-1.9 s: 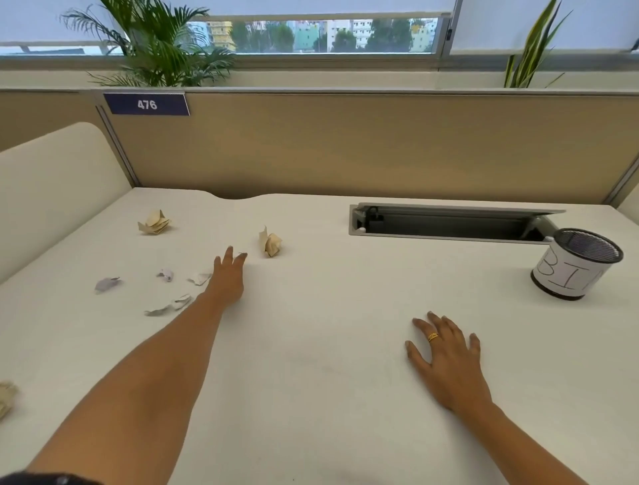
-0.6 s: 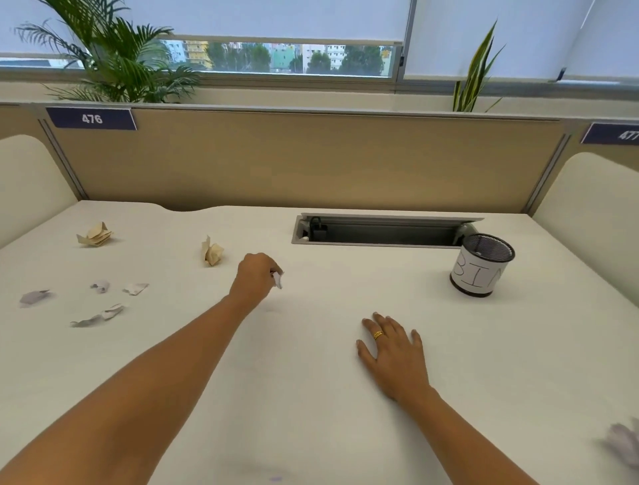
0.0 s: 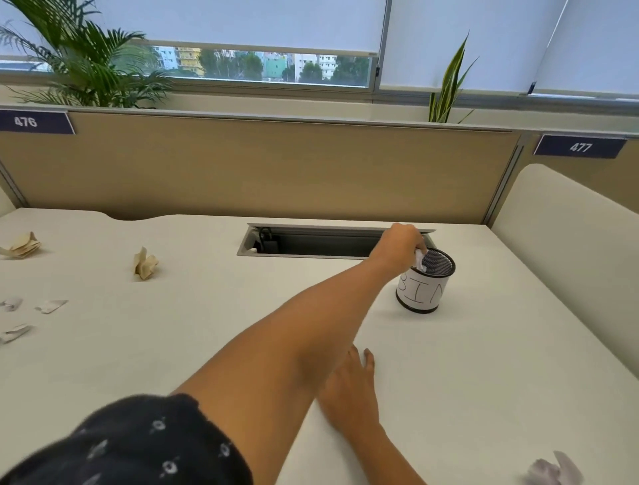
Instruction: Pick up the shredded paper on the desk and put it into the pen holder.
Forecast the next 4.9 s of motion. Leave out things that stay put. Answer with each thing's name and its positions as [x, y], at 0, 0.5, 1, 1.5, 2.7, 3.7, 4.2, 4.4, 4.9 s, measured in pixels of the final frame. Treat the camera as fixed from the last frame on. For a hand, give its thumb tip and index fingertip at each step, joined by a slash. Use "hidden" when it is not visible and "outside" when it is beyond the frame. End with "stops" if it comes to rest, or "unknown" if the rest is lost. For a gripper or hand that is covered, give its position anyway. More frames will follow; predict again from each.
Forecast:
small white paper scrap: [11, 303] [11, 303] [11, 303] [11, 303] [11, 303] [1, 330] [25, 348] [76, 352] [227, 353]
bunch of white paper shreds: [17, 329] [17, 329] [17, 329] [17, 329] [17, 329] [74, 346] [105, 355] [147, 364] [347, 318]
left hand: [411, 252]/[420, 252] [425, 262]/[434, 240] [336, 277]/[342, 271] [145, 366]/[155, 353] outside/[4, 289] outside/[10, 325] [22, 346]/[29, 344] [75, 353]/[79, 352] [233, 350]/[231, 354]

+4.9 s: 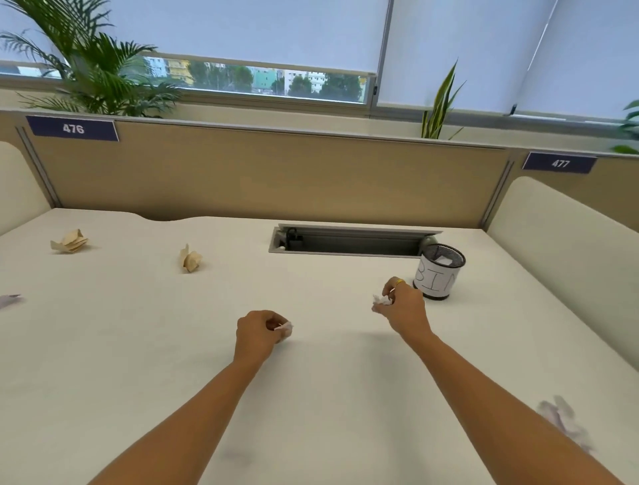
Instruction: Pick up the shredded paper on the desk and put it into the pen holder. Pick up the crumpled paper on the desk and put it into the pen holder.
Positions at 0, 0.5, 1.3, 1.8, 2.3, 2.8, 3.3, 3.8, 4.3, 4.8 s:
small white paper scrap: [285, 328] [331, 321] [405, 268] [445, 248] [442, 255] hidden hidden hidden hidden hidden
bunch of white paper shreds: [381, 300] [447, 253] [441, 259] stops
left hand: [289, 326]/[288, 329] [331, 321]/[333, 319] [412, 265]/[404, 263] [443, 242]/[441, 240] [410, 252]/[411, 251] [321, 316]/[316, 304] [238, 349]/[225, 330] [102, 359]/[85, 343] [44, 321]/[19, 304] [28, 300]/[50, 290]
right hand: [371, 308]/[383, 298] [449, 252]/[451, 247] [452, 315]/[448, 307] [441, 314]/[436, 310] [442, 315]/[437, 313] [430, 324]/[432, 311] [335, 349]/[343, 326] [205, 363]/[216, 336] [170, 332]/[181, 311] [165, 317]/[174, 300]

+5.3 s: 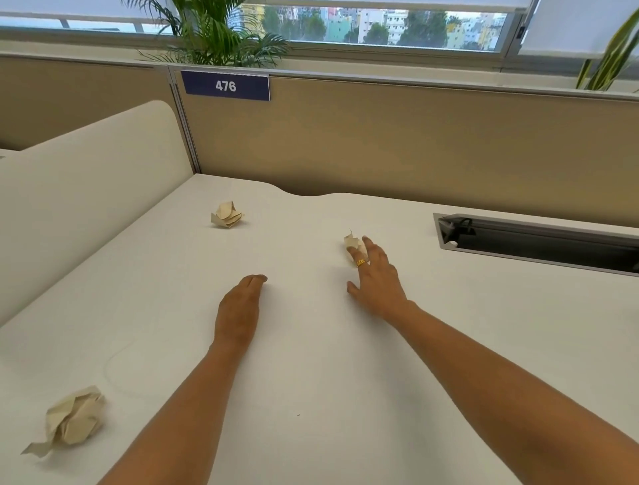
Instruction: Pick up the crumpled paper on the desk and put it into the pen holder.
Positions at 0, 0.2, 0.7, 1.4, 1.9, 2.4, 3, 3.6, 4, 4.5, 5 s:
pale lilac paper scrap: hidden hidden hidden hidden hidden hidden hidden hidden [603, 339] outside outside
small beige crumpled paper: [353, 247] [351, 247] [353, 270] [499, 337] outside outside outside hidden hidden hidden hidden
left hand: [247, 294]/[259, 275] [246, 297]/[258, 278] [252, 298]/[266, 285] [374, 355]/[380, 336] [547, 383]/[571, 375] [589, 363]/[613, 354] [559, 342]/[576, 329] [572, 344]/[583, 329] [620, 338]/[617, 324] outside outside/[623, 358]
right hand: [349, 281]/[353, 243] [347, 263]/[354, 230] [357, 281]/[356, 260] [515, 352]/[501, 314] outside outside outside outside outside outside outside

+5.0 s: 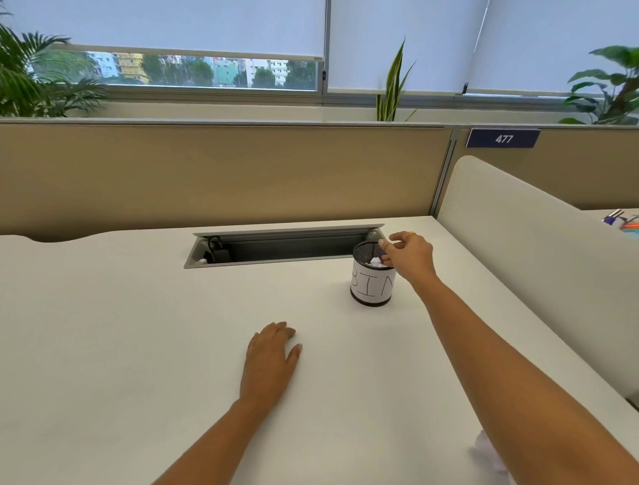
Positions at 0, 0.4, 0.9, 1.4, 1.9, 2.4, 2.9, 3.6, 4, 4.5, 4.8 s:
white crumpled paper: [489, 452] hidden hidden hidden hidden [393, 310] [377, 244] [371, 259] [371, 259] [378, 256] [378, 256]
left hand: [296, 341]/[292, 326] [295, 357]/[290, 333] [293, 379]/[288, 354] [289, 397]/[284, 368] [289, 397]/[285, 370] [266, 351]/[255, 335] [264, 334]/[252, 316] [263, 332]/[252, 315] [263, 333]/[252, 315] [259, 342]/[248, 321] [248, 366]/[239, 339]
right hand: [381, 240]/[390, 239] [390, 302]/[387, 304] [442, 421]/[450, 388] [473, 447]/[467, 423] [435, 407]/[429, 426] [396, 280]/[371, 292] [382, 237]/[380, 228] [377, 257]/[382, 249] [374, 255]/[378, 247] [355, 297]/[344, 291] [294, 364]/[303, 337]

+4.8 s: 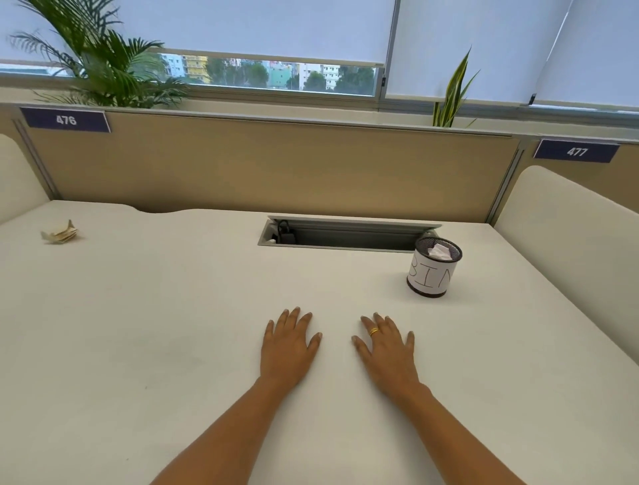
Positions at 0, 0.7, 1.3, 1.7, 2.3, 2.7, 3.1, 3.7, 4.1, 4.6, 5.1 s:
beige crumpled paper: [61, 234] [61, 234] [61, 234] [61, 234] [61, 229] [58, 245] [74, 262] [176, 297] [270, 304] [352, 313] [437, 231]
left hand: [317, 330]/[308, 308] [121, 308]/[115, 297] [38, 284]/[26, 277] [41, 279]/[26, 270] [41, 278]/[26, 268] [42, 279]/[27, 271] [81, 286]/[57, 263] [163, 295]/[163, 276] [262, 301]/[260, 282] [345, 311]/[335, 288] [323, 303]/[310, 287]
right hand: [356, 334]/[364, 314] [187, 338]/[207, 314] [86, 279]/[105, 261] [39, 243]/[51, 225] [45, 249]/[51, 237] [60, 247]/[66, 250] [75, 265]/[74, 264] [172, 284]/[178, 272] [263, 293]/[267, 284] [343, 297]/[342, 285] [455, 224]/[458, 221]

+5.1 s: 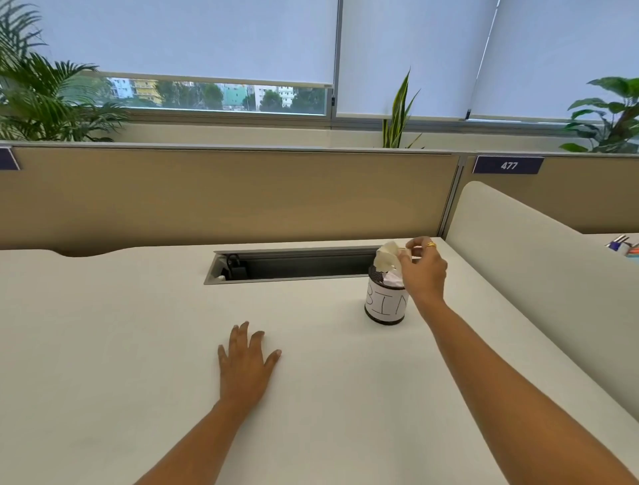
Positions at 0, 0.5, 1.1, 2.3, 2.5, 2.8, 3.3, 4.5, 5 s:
beige crumpled paper: [387, 258] [378, 271] hidden [381, 279] [381, 279] [381, 279] [381, 279] hidden hidden
left hand: [276, 346]/[262, 329] [275, 349]/[259, 331] [274, 349]/[259, 330] [274, 349]/[259, 330] [272, 350]/[258, 331] [266, 367]/[255, 344] [116, 465]/[103, 434] outside outside
right hand: [404, 250]/[406, 247] [385, 267]/[385, 264] [383, 269]/[387, 269] [387, 264]/[385, 263] [358, 297]/[354, 296] [308, 360]/[317, 339] [176, 433]/[199, 389] outside outside

